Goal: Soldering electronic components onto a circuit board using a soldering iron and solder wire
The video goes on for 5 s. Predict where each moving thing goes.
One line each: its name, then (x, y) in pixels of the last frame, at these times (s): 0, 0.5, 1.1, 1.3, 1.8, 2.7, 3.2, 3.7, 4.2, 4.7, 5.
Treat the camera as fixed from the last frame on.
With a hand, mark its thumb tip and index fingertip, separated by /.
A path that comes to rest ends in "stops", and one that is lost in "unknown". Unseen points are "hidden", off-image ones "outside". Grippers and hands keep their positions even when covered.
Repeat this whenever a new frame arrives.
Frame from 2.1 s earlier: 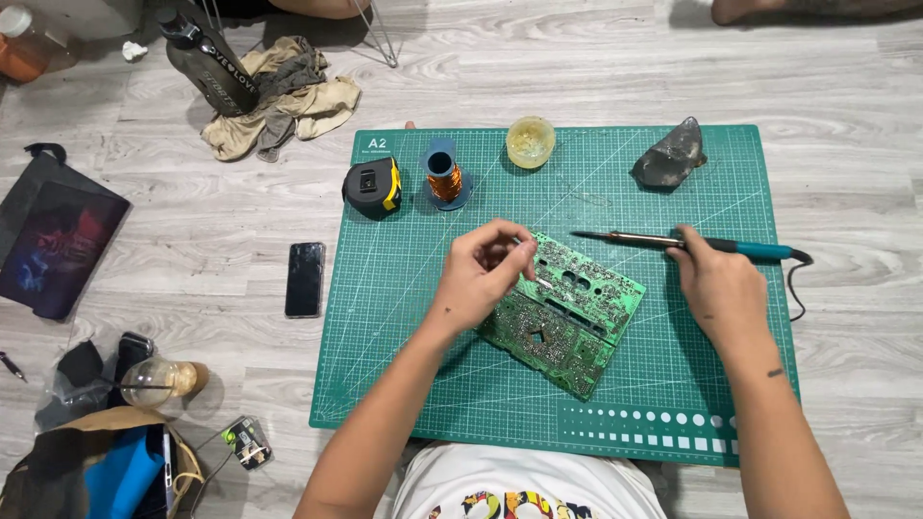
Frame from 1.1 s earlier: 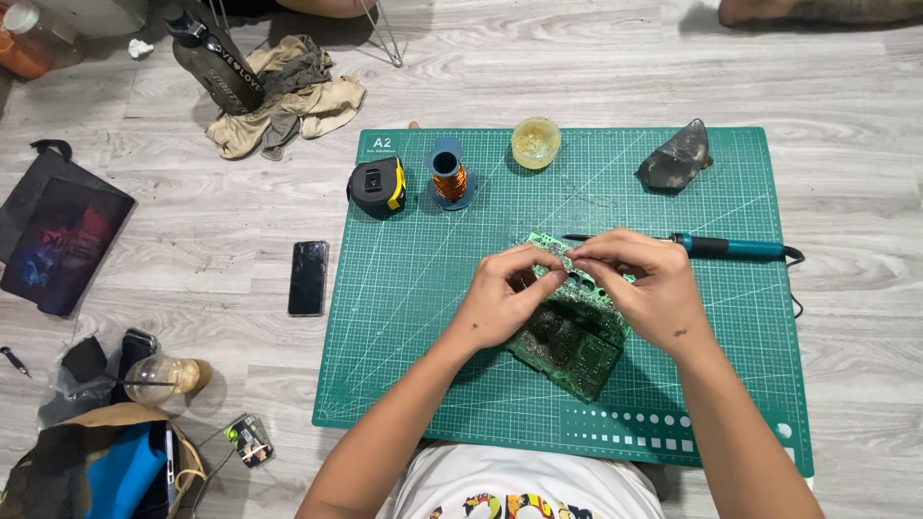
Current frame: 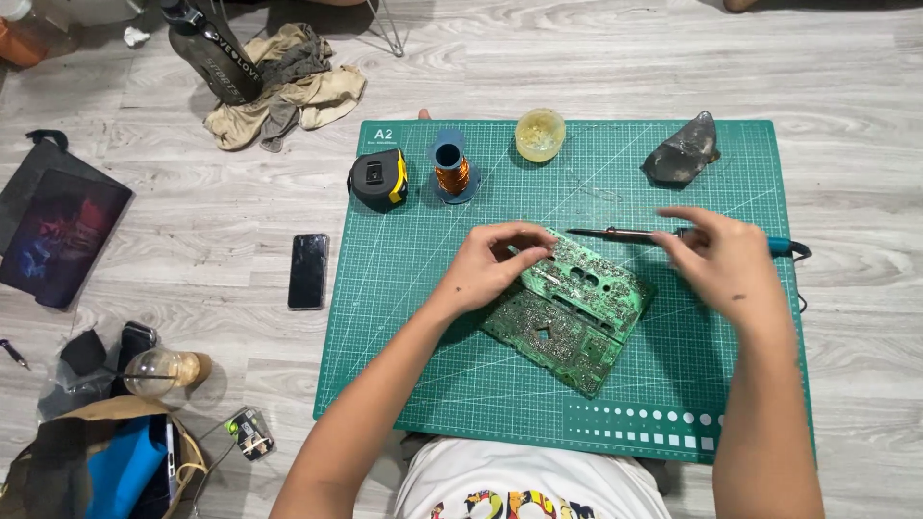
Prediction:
teal and black soldering iron: (678, 239) (682, 236) (682, 236) (682, 236) (682, 236) (682, 236) (671, 234) (734, 221) (717, 232) (686, 251) (682, 253)
thin solder wire: (551, 248) (537, 254) (556, 277) (556, 279) (538, 263) (523, 255) (518, 252) (535, 248) (535, 254) (540, 260) (543, 261)
left hand: (546, 255)/(555, 242) (530, 257)/(538, 252) (547, 276)/(543, 275) (551, 276)/(547, 274) (534, 265)/(536, 258) (520, 258)/(527, 247) (516, 257)/(521, 247) (530, 254)/(538, 243) (532, 259)/(535, 251) (535, 262)/(538, 253) (540, 265)/(540, 257)
right hand: (657, 240)/(666, 211) (674, 251)/(683, 211) (564, 283)/(566, 271) (564, 281)/(564, 282) (644, 242)/(661, 247) (711, 249)/(729, 223) (695, 260)/(692, 243) (789, 214)/(809, 208) (762, 232)/(731, 221) (694, 232)/(663, 244) (685, 233)/(660, 246)

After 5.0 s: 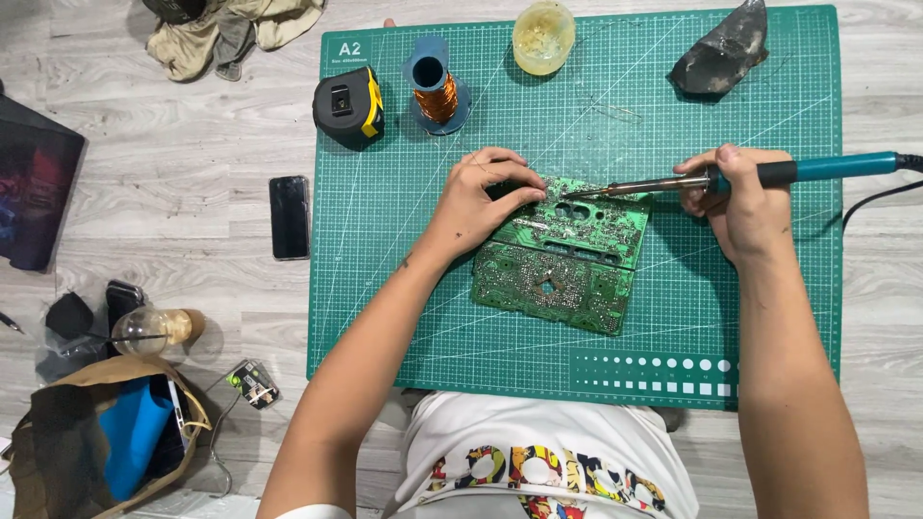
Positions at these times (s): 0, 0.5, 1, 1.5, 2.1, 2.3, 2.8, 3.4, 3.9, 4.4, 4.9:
teal and black soldering iron: (718, 179) (713, 142) stops
thin solder wire: (544, 193) (534, 176) (528, 144) (528, 147) (524, 146) (526, 148) (526, 147) (529, 145) (532, 143) (565, 176) (571, 179)
left hand: (540, 198)/(540, 188) (535, 181)/(534, 176) (528, 143)/(533, 138) (523, 148)/(526, 141) (513, 151)/(521, 143) (510, 149)/(519, 143) (516, 146)/(522, 139) (516, 147)/(524, 137) (528, 143)/(531, 141) (557, 172)/(562, 172) (563, 182)/(569, 182)
right hand: (722, 149)/(688, 165) (742, 149)/(705, 150) (593, 184)/(587, 165) (542, 176)/(543, 151) (541, 180)/(545, 160) (544, 179)/(545, 160) (549, 180)/(554, 165) (553, 178)/(556, 164) (566, 154)/(558, 130) (575, 174)/(565, 174) (580, 179)/(574, 178)

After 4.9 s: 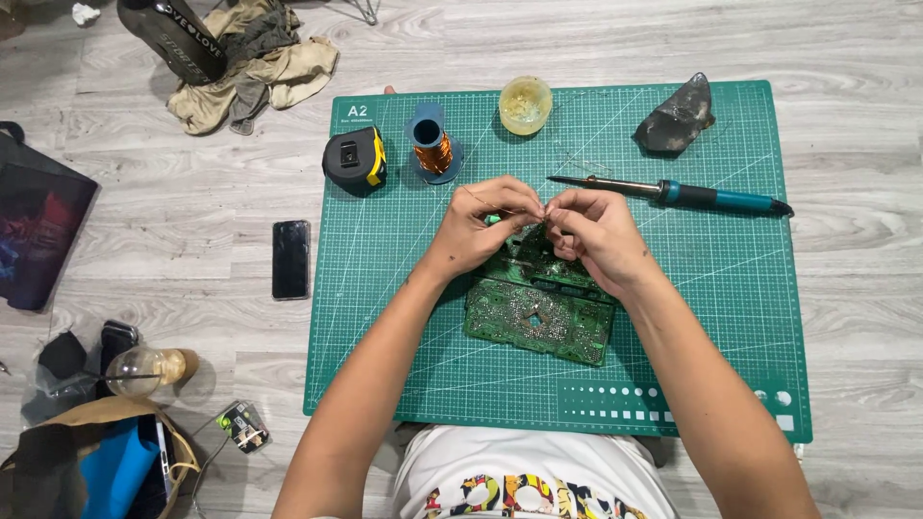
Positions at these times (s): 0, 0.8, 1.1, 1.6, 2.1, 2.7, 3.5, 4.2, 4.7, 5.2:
thin solder wire: (545, 213) (551, 200) (549, 201) (539, 199) (541, 207) (527, 191) (512, 197) stops
left hand: (539, 215)/(543, 214) (541, 204)/(538, 202) (541, 205)/(540, 203) (530, 202)/(533, 201) (534, 201)/(535, 194) (521, 194)/(524, 187) (504, 198)/(509, 196) stops
right hand: (554, 215)/(548, 214) (557, 207)/(558, 206) (558, 208)/(556, 207) (550, 214)/(555, 199) (549, 209)/(548, 211) (549, 205)/(545, 193) (532, 221)/(525, 206) (532, 223)/(527, 203) (533, 220)/(525, 199) (626, 193)/(614, 166)

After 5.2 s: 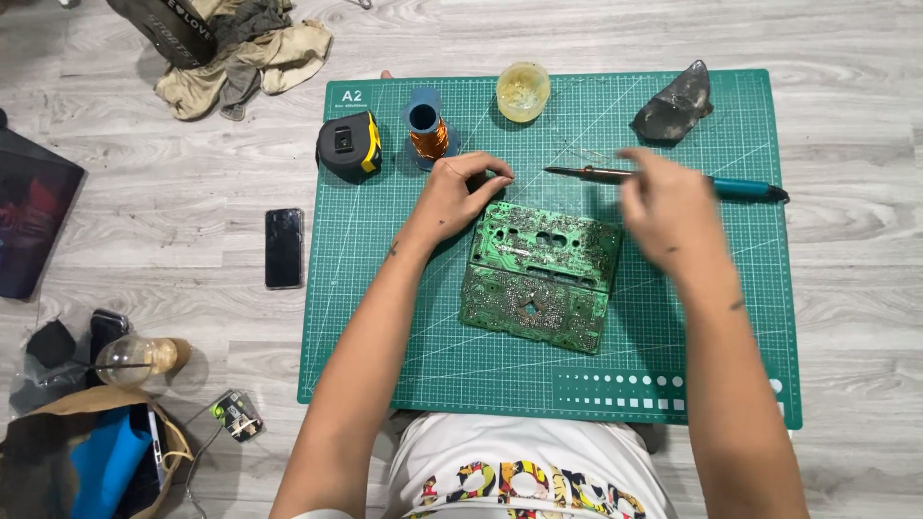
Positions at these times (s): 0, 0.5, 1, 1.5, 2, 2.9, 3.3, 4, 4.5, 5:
teal and black soldering iron: (666, 180) (670, 166) (756, 144) (747, 162) (683, 192) (669, 198) stops
thin solder wire: (509, 179) (516, 194) (515, 199) (520, 210) (482, 212) stops
left hand: (505, 182)/(514, 178) (518, 198)/(524, 193) (512, 203)/(521, 199) (524, 212)/(528, 212) stops
right hand: (631, 179)/(619, 152) (673, 184)/(678, 162) (786, 141)/(812, 154) (791, 152)/(760, 151) (660, 184)/(648, 187) (643, 193)/(632, 197) (639, 195)/(630, 199) (651, 182)/(642, 186) (648, 192)/(641, 199) (649, 189)/(642, 196)

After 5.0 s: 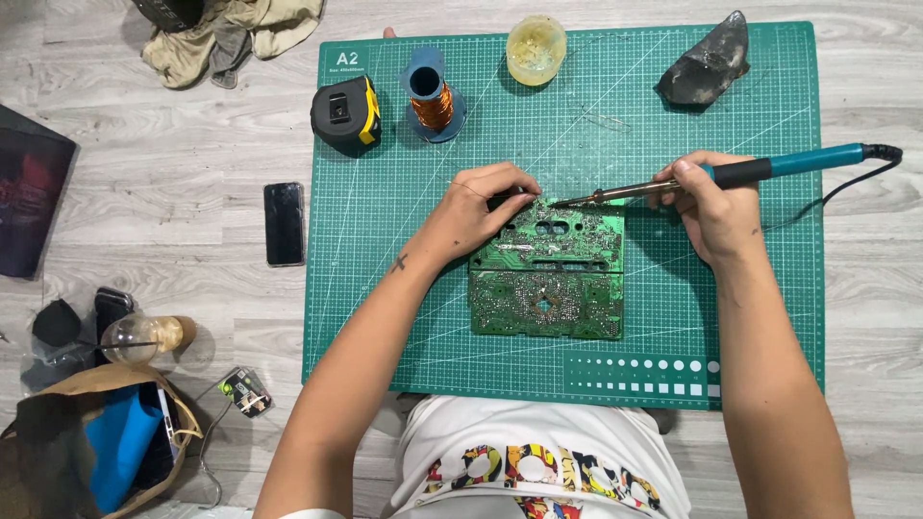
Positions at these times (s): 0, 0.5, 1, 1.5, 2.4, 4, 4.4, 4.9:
teal and black soldering iron: (704, 177) (704, 177) (703, 176) (703, 176) (681, 169) stops
green circuit board: (547, 270) (547, 270) (547, 270) (547, 270) (547, 270) (524, 277) stops
thin solder wire: (487, 198) (489, 198) (489, 198) (488, 198) (466, 171) (404, 269) stops
left hand: (530, 199)/(537, 194) (532, 200)/(539, 195) (532, 200)/(539, 195) (531, 201)/(537, 194) (501, 168)/(509, 157) (441, 261)/(448, 254) (442, 267)/(450, 263) (436, 276)/(440, 264)
right hand: (678, 166)/(669, 174) (677, 166)/(671, 173) (676, 165)/(670, 173) (673, 166)/(665, 174) (686, 173)/(668, 180) outside/(704, 517) (624, 439)/(612, 405) (571, 291)/(601, 255)

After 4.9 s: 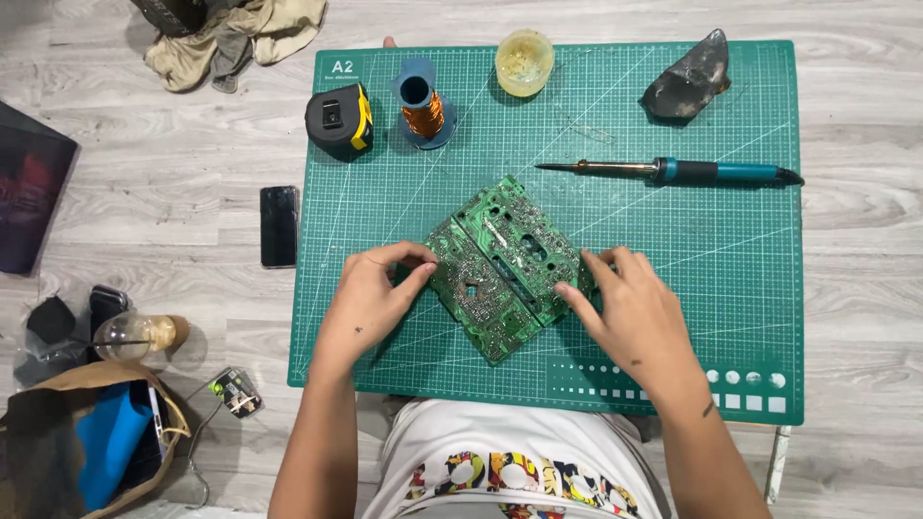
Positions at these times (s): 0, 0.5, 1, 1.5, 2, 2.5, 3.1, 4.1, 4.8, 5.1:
teal and black soldering iron: (665, 172) (665, 172) (665, 172) (665, 172) (665, 172) (665, 172) (685, 150) (681, 215) (734, 177) (734, 177)
green circuit board: (509, 270) (497, 275) (493, 245) (493, 245) (493, 245) (493, 245) (492, 241) (506, 233) (516, 225) (516, 225)
thin solder wire: (397, 268) (482, 206) (495, 218) (459, 194) (444, 194) (445, 196) (436, 189) (453, 184) (488, 229) (510, 243)
left hand: (429, 271)/(433, 260) (502, 220)/(511, 209) (526, 225)/(532, 219) (484, 202)/(488, 194) (469, 192)/(472, 192) (477, 211)/(480, 203) (460, 197)/(462, 193) (483, 190)/(484, 184) (531, 242)/(531, 232) (550, 254)/(551, 246)
right hand: (560, 288)/(589, 254) (504, 354)/(539, 349) (632, 210)/(655, 198) (576, 270)/(549, 259) (586, 461)/(539, 411) (666, 233)/(641, 192) (687, 172)/(701, 136) (690, 191)/(670, 215) (756, 154)/(724, 163) (760, 150)/(731, 158)

